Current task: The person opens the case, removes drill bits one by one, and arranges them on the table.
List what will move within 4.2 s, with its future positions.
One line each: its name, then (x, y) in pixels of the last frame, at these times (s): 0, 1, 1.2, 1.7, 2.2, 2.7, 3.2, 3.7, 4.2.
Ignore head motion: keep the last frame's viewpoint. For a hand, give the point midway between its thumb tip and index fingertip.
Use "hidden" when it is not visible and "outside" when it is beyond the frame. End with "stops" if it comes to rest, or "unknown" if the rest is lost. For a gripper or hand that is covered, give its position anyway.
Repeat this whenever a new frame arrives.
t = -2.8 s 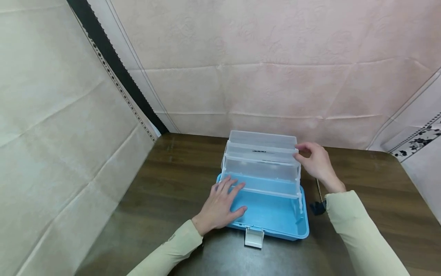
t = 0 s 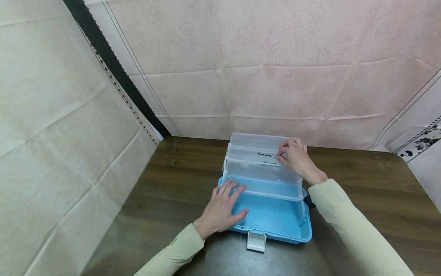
short black and silver drill bit: (269, 156) (273, 152) (274, 155) (276, 154) (277, 154) (278, 152) (283, 149) (289, 147) (292, 146)
right hand: (276, 159) (282, 154) (282, 156) (280, 157) (280, 155) (281, 153) (285, 149) (291, 144) (295, 142)

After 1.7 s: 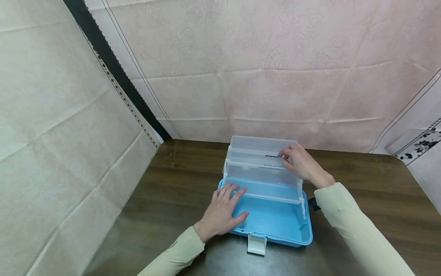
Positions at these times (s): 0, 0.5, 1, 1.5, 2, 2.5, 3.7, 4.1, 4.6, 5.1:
short black and silver drill bit: (276, 156) (277, 156) (278, 154) (283, 152) (289, 149) (292, 148) (298, 153) (298, 154) (301, 154) (306, 154)
right hand: (280, 160) (280, 158) (281, 156) (285, 151) (291, 146) (294, 144) (295, 149) (295, 151) (297, 152) (303, 153)

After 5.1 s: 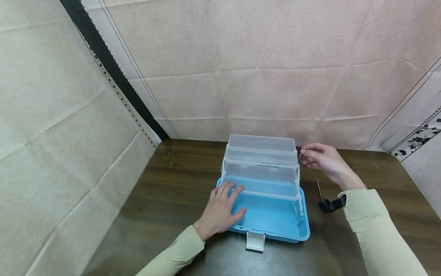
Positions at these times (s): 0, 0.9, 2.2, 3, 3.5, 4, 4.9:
short black and silver drill bit: (303, 152) (317, 156) (328, 164) (332, 169) (335, 175) (336, 180) (335, 187)
right hand: (300, 151) (312, 155) (323, 163) (327, 168) (329, 173) (331, 178) (332, 185)

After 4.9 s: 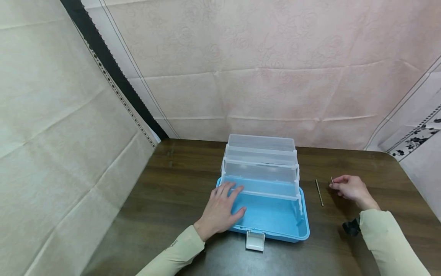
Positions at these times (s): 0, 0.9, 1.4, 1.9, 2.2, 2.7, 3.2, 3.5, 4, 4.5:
right hand: (331, 184) (331, 189) (333, 188) (333, 188) (333, 188) (334, 187) (325, 169) (314, 161) (300, 156) (289, 158)

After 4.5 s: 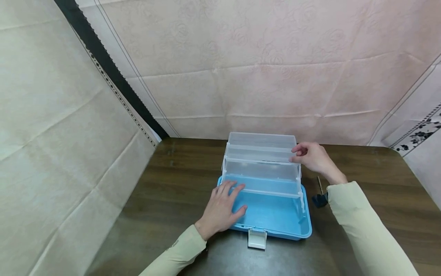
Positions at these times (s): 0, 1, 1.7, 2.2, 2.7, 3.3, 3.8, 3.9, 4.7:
longer black and silver drill bit: (272, 162) (272, 162) (276, 158) (276, 158) (277, 158) (279, 156) (281, 154) (281, 154) (285, 151)

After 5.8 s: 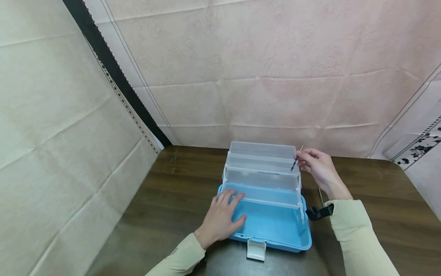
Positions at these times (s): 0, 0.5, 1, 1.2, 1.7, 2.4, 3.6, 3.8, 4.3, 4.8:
longer black and silver drill bit: (297, 158) (300, 161) (308, 159) (314, 161) (341, 167) (356, 175) (357, 189) (355, 190) (354, 192) (355, 197)
right hand: (295, 154) (296, 155) (303, 154) (309, 157) (335, 162) (349, 170) (350, 185) (350, 187) (349, 190) (349, 195)

